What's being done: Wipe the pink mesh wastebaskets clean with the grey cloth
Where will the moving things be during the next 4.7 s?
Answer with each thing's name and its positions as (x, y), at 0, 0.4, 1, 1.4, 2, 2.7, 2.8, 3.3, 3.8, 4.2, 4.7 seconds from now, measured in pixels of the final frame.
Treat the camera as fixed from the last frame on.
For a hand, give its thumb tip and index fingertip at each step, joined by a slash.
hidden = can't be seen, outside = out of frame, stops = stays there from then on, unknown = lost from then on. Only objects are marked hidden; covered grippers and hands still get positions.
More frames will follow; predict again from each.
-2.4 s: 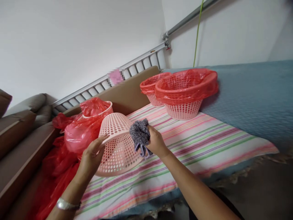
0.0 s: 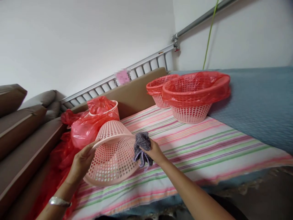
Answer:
pink mesh wastebasket: (112, 154) (120, 147) (118, 149) (122, 147) (125, 138) (133, 132) (131, 132) (133, 134) (132, 134) (133, 132) (133, 136)
grey cloth: (143, 148) (149, 139) (149, 149) (157, 154) (150, 137) (135, 153) (131, 155) (141, 150) (131, 158) (137, 152) (136, 158)
left hand: (97, 150)/(98, 141) (106, 145)/(108, 136) (99, 155)/(98, 148) (112, 165)/(110, 163) (123, 157)/(123, 154) (127, 157)/(131, 157) (126, 158)/(128, 154) (127, 161)/(130, 161) (119, 153)/(122, 149) (123, 152)/(125, 149) (117, 151)/(122, 148)
right hand: (140, 147)/(141, 141) (148, 141)/(147, 132) (147, 147)/(148, 142) (153, 152)/(154, 149) (146, 136)/(152, 130) (136, 151)/(134, 146) (130, 153)/(129, 148) (145, 149)/(142, 145) (132, 156)/(130, 150) (139, 152)/(138, 146) (138, 157)/(137, 151)

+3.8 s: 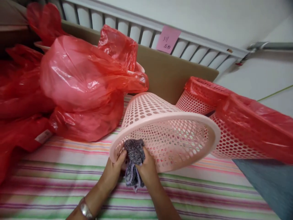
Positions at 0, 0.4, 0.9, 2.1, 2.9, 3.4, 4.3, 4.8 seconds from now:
pink mesh wastebasket: (159, 131) (163, 131) (161, 136) (167, 148) (170, 154) (180, 156) (183, 154) (168, 148)
grey cloth: (134, 160) (142, 154) (142, 164) (145, 157) (145, 159) (138, 163) (143, 159) (140, 161)
left hand: (125, 149)/(126, 140) (133, 153)/(133, 144) (126, 148)/(128, 141) (128, 157)/(129, 147) (122, 153)/(125, 145) (131, 161)/(133, 149) (133, 164)/(135, 155) (121, 154)/(123, 145)
right hand: (136, 158)/(135, 147) (148, 156)/(146, 146) (146, 165)/(145, 154) (153, 162)/(150, 151) (154, 163)/(150, 153) (138, 158)/(141, 145) (145, 159)/(146, 146) (147, 166)/(144, 155)

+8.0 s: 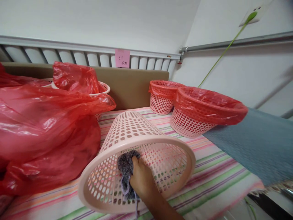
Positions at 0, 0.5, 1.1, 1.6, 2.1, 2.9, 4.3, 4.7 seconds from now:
pink mesh wastebasket: (136, 162) (136, 162) (136, 162) (140, 160) (140, 157) (129, 154) (137, 151) (134, 152)
grey cloth: (128, 172) (128, 172) (129, 172) (113, 188) (127, 173) (126, 174) (125, 174) (120, 178)
right hand: (136, 173)/(133, 164) (136, 173)/(133, 164) (135, 173)/(133, 164) (123, 191)/(119, 177) (135, 173)/(133, 164) (135, 177)/(131, 168) (127, 175)/(127, 163) (130, 179)/(126, 168)

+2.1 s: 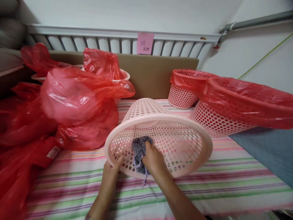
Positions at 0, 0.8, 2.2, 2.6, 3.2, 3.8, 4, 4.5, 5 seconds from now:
pink mesh wastebasket: (156, 139) (146, 135) (152, 134) (151, 133) (154, 135) (153, 137) (156, 137) stops
grey cloth: (140, 153) (139, 153) (138, 153) (133, 155) (138, 152) (139, 152) (139, 151) (135, 155) (139, 152)
left hand: (124, 155)/(121, 148) (119, 155)/(118, 150) (129, 159)/(129, 153) (126, 156)/(125, 150) (131, 159)/(131, 153) (122, 155)/(121, 148) (130, 160)/(128, 153) (131, 159)/(128, 153) (125, 158)/(124, 148)
right hand: (147, 154)/(146, 147) (147, 157)/(144, 149) (140, 154)/(140, 145) (142, 158)/(139, 149) (142, 154)/(142, 145) (147, 154)/(145, 146) (147, 154)/(145, 146) (141, 156)/(140, 147) (144, 154)/(144, 146)

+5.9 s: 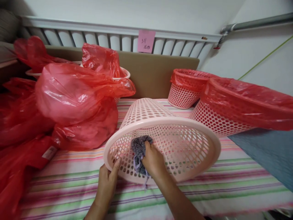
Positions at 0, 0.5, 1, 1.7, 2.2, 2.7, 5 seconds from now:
pink mesh wastebasket: (158, 141) (162, 142) (160, 142) (178, 153) (162, 150) (158, 150) (160, 145)
grey cloth: (140, 153) (138, 154) (134, 158) (141, 160) (137, 143) (140, 138) (143, 136)
left hand: (122, 157)/(119, 148) (127, 159)/(125, 152) (120, 156)/(118, 149) (127, 163)/(129, 153) (120, 159)/(124, 153) (119, 159)/(124, 156) (123, 159)/(129, 160)
right hand: (148, 155)/(145, 147) (143, 157)/(142, 148) (134, 158)/(134, 146) (140, 162)/(142, 146) (139, 144)/(139, 137) (141, 136)/(142, 131) (141, 129)/(145, 125)

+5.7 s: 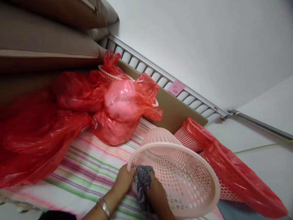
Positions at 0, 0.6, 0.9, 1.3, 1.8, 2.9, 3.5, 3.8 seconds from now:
grey cloth: (144, 183) (149, 157) (149, 160) (147, 181) (149, 158) (146, 176) (148, 164) (146, 171)
right hand: (146, 181)/(145, 173) (149, 150)/(153, 148) (150, 157)/(152, 154) (151, 182)/(150, 171) (151, 153)/(153, 150) (151, 177)/(149, 168) (149, 164)/(151, 159) (148, 171)/(149, 164)

